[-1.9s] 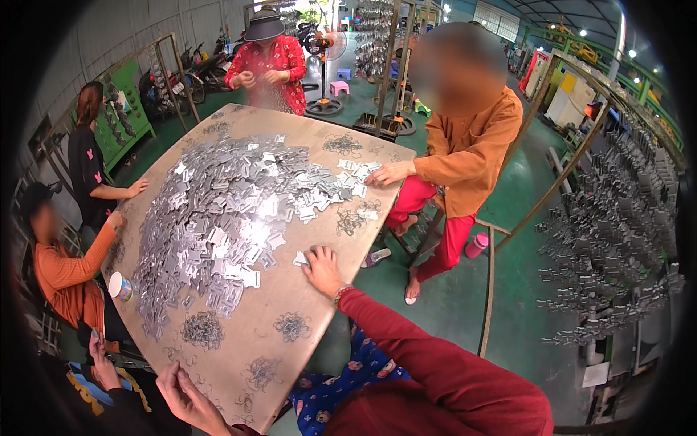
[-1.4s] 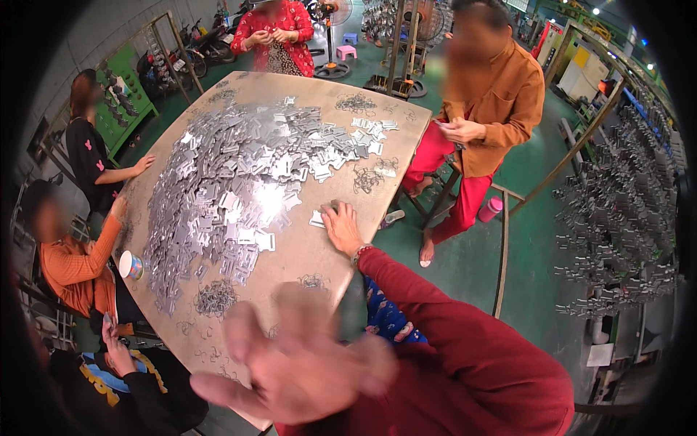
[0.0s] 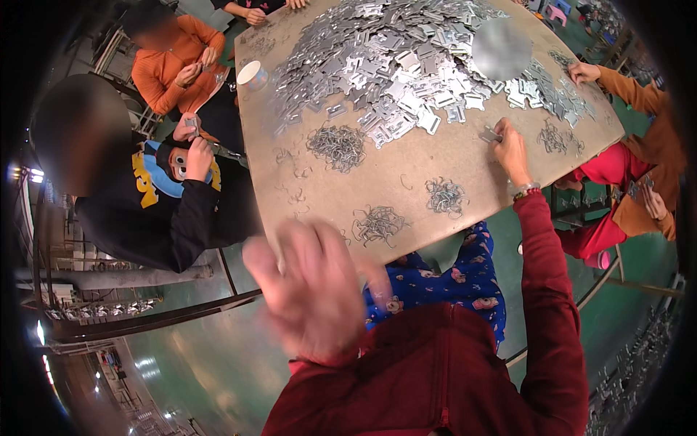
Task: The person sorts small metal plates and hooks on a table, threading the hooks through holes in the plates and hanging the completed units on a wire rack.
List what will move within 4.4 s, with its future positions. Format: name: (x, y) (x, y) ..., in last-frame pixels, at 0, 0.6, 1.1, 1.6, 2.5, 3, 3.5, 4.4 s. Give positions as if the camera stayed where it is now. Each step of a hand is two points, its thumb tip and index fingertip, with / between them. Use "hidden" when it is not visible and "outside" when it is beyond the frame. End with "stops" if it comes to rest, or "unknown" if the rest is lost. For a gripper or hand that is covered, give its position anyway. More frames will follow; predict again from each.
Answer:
small notched metal plate: (490, 135) (527, 217) (455, 220) (447, 226) (438, 237) (440, 214) (452, 224) (466, 233)
small notched metal plate: hidden hidden hidden hidden (455, 121) (441, 154) (460, 179) (485, 221)
left hand: (294, 277)/(279, 236) (363, 163)/(359, 161) (330, 131)/(327, 128) (444, 217)/(447, 211) (435, 232)/(432, 229) (439, 205)/(436, 204) (450, 213)/(447, 208) (372, 150)/(369, 148)
right hand: (495, 141)/(499, 131) (534, 218)/(536, 207) (465, 215)/(461, 206) (454, 224)/(453, 211) (453, 133)/(459, 119) (448, 153)/(451, 145) (468, 175)/(467, 166) (486, 224)/(492, 213)

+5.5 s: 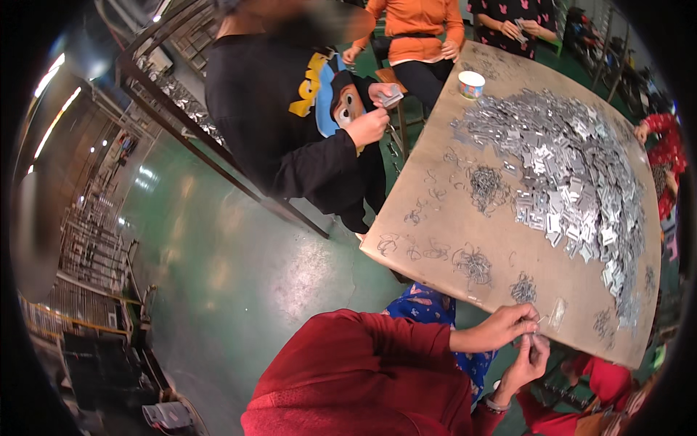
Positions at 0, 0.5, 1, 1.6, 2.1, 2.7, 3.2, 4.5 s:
small notched metal plate: (535, 340) (549, 346) (546, 351) hidden hidden hidden hidden hidden
small notched metal plate: hidden hidden hidden hidden hidden hidden (549, 234) (569, 262)
small wire hook: (537, 331) hidden hidden hidden hidden (545, 346) (540, 345) (538, 352)
left hand: (533, 324)/(531, 324) (539, 345)/(539, 339) (542, 349)/(542, 343) (536, 353)/(535, 348) (536, 345)/(539, 341) (535, 350)/(535, 346) (530, 352)/(533, 346) (529, 355)/(533, 350)
right hand: (525, 338)/(531, 336) (587, 315)/(583, 303) (588, 300)/(581, 290) (585, 302)/(578, 293) (582, 288)/(577, 280) (551, 244)/(561, 228) (549, 241)/(560, 228) (570, 268)/(577, 266)

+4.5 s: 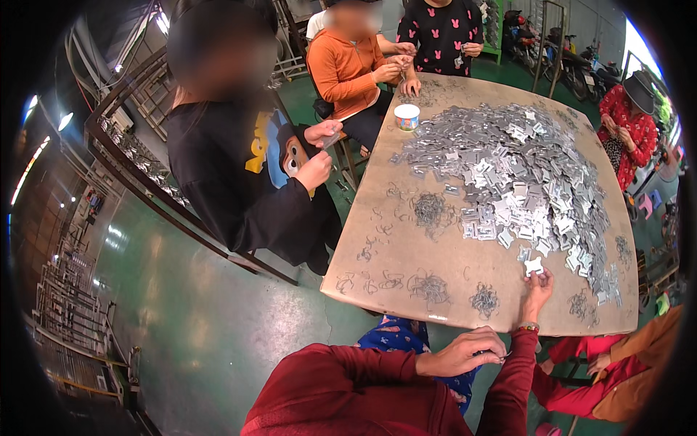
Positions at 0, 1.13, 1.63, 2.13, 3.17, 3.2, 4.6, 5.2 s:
small notched metal plate: (533, 266) (522, 325) (526, 333) (525, 335) (501, 342) (499, 341) (496, 344) (495, 350)
left hand: (496, 360)/(499, 355) (499, 355)/(502, 349) (501, 356)/(503, 350) (501, 358)/(502, 353) (485, 354)/(487, 349) (484, 353)/(486, 348) (499, 333)/(501, 332) (492, 344)/(493, 343)
right hand: (535, 272)/(542, 267) (526, 330)/(532, 327) (533, 338)/(538, 335) (531, 341)/(537, 338) (505, 350)/(512, 350) (504, 349)/(512, 349) (496, 349)/(503, 348) (507, 353)/(512, 345)

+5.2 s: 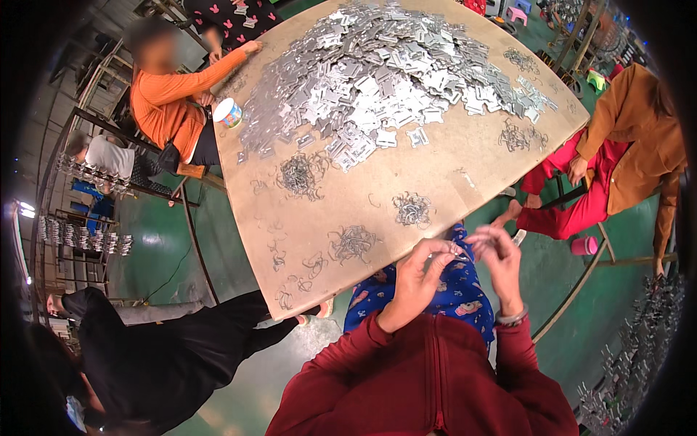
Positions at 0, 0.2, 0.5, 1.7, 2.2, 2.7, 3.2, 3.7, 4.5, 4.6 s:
small notched metal plate: hidden hidden (390, 135) (451, 222) (450, 233) (455, 249) (443, 246) hidden hidden hidden
left hand: (449, 253)/(449, 250) (449, 256)/(451, 253) (448, 270)/(447, 265) (444, 250)/(440, 246) (318, 187)/(315, 186) (329, 166)/(327, 160) (441, 233)/(444, 231) (442, 258)/(443, 255) (451, 277)/(446, 273) (446, 273)/(444, 270)
right hand: (475, 244)/(474, 232) (439, 173)/(434, 167) (389, 143)/(397, 129) (452, 220)/(450, 207) (451, 232)/(454, 227) (462, 241)/(461, 239) (458, 244)/(450, 240) (460, 262)/(456, 250) (399, 150)/(387, 135) (405, 150)/(401, 139)

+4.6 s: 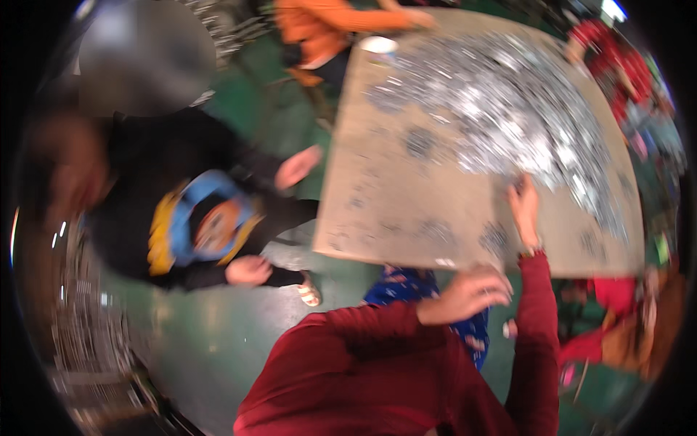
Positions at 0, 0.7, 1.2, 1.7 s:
small notched metal plate: hidden (514, 251) (505, 267) (507, 273)
left hand: (501, 298)/(499, 295) (500, 277)/(501, 274) (476, 249)/(474, 236) (412, 171)/(406, 167)
right hand: (506, 187)/(508, 176) (518, 261)/(524, 256) (511, 273)/(517, 272) (513, 279)/(519, 279)

